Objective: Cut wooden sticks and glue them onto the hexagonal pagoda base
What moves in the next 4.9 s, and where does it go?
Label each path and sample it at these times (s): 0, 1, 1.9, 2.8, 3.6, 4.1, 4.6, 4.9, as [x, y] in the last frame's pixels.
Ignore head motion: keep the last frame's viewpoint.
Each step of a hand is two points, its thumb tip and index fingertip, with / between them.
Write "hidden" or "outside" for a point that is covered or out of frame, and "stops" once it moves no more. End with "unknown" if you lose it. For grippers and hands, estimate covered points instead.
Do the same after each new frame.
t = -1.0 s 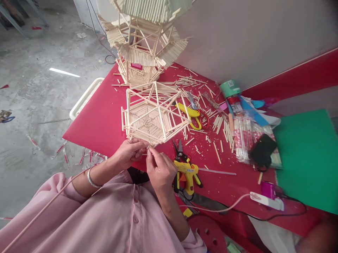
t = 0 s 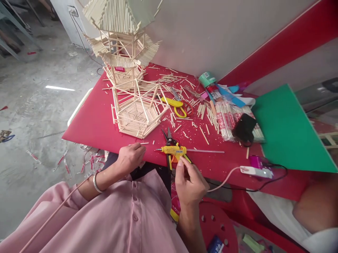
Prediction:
yellow hot glue gun: [175, 152] [175, 152] [176, 151] [154, 142] [140, 136] [142, 140] stops
thin wooden stick: [139, 143] [132, 146] stops
tiny cut wooden stick piece: [154, 143] hidden hidden [113, 135] [112, 130] [115, 131] stops
left hand: [144, 149]/[142, 155] [142, 145]/[144, 146] [126, 146]/[126, 148] [118, 136]/[119, 139] [117, 130]/[118, 135] [120, 133]/[120, 134] stops
right hand: [181, 161]/[179, 157] [191, 165]/[188, 160] [180, 163]/[181, 159] [144, 153]/[153, 151] [142, 138]/[144, 131] [141, 141]/[144, 136] [143, 144]/[146, 138] [144, 144]/[145, 138]

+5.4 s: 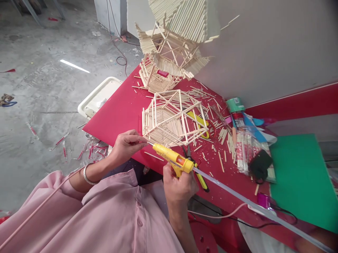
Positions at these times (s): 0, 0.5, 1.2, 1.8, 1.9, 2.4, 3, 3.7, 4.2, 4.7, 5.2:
yellow hot glue gun: [175, 160] [175, 159] [173, 156] [172, 154] [172, 154] [172, 155] [191, 163] [202, 178] stops
tiny cut wooden stick piece: [147, 141] [146, 142] [146, 139] [147, 137] [147, 137] [147, 137] [146, 137] [149, 136] stops
left hand: [147, 143]/[148, 142] [150, 144]/[148, 143] [150, 141]/[145, 142] [150, 140]/[147, 140] [150, 139]/[147, 140] [150, 139]/[147, 140] [151, 138]/[146, 139] [153, 139]/[146, 140] stops
right hand: [173, 161]/[178, 156] [172, 159]/[178, 156] [171, 157]/[175, 158] [173, 157]/[175, 160] [173, 157]/[174, 160] [169, 156]/[176, 158] [184, 168]/[185, 169] [194, 173]/[195, 171] [151, 169]/[150, 163] [147, 153]/[152, 138] [149, 149]/[149, 136]

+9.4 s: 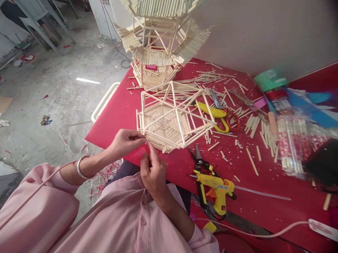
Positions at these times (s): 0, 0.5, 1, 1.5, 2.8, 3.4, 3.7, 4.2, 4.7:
thin wooden stick: hidden hidden hidden [162, 162] [153, 175] [147, 163] [150, 162] [150, 173] [146, 165]
left hand: [146, 140]/[145, 143] [146, 139]/[146, 141] [146, 139]/[147, 140] [143, 141]/[135, 149] [145, 168]/[144, 171] [148, 163]/[148, 168] [152, 162]/[148, 169] [151, 166]/[143, 175] [148, 158]/[140, 167]
right hand: [146, 154]/[146, 141] [146, 155]/[146, 141] [146, 155]/[146, 141] [147, 162]/[143, 154] [159, 178]/[158, 172] [159, 169]/[154, 164] [163, 169]/[160, 167] [156, 169]/[154, 160] [181, 168]/[181, 165]

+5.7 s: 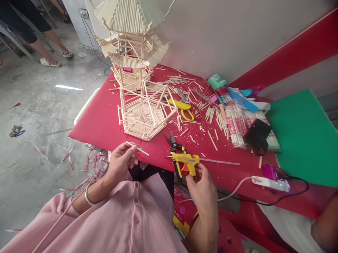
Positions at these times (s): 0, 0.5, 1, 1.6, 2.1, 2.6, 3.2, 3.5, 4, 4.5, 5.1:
yellow hot glue gun: [187, 160] [205, 146] [198, 140] [200, 143] [196, 140] stops
thin wooden stick: [137, 148] [134, 142] [134, 137] stops
left hand: [138, 145]/[134, 149] [135, 139]/[131, 149] [134, 134]/[131, 143] stops
right hand: [190, 173]/[196, 163] [202, 158]/[204, 157] [196, 148]/[199, 148] [200, 152]/[205, 151] [176, 152]/[176, 149] [147, 143]/[146, 142] [147, 141]/[145, 141] [150, 142]/[147, 141] [152, 145]/[148, 143] [152, 147]/[148, 146] [150, 148]/[146, 147]

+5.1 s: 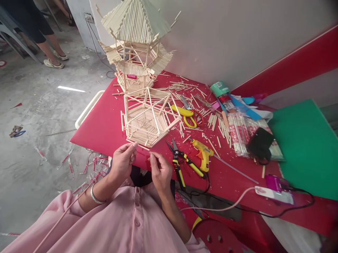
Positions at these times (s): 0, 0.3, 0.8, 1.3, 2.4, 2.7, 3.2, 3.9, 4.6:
thin wooden stick: [138, 144] [137, 144] [133, 150] [146, 161] [146, 162] [142, 157] [136, 152] [136, 144] hidden
short wooden stick: hidden hidden hidden [165, 158] [150, 171] [144, 158] [140, 154] hidden hidden
left hand: [139, 142]/[134, 151] [138, 143]/[134, 151] [135, 146]/[131, 154] [148, 158]/[143, 164] [152, 163]/[146, 168] [146, 158]/[143, 162] [135, 151]/[134, 156] [137, 142]/[132, 151] unknown
right hand: [153, 156]/[149, 154] [181, 139]/[179, 138] [182, 131]/[182, 129] [166, 159]/[164, 164] [145, 170]/[150, 179] [147, 163]/[145, 170] [143, 156]/[138, 153] [144, 161]/[141, 160] [143, 161]/[142, 160]

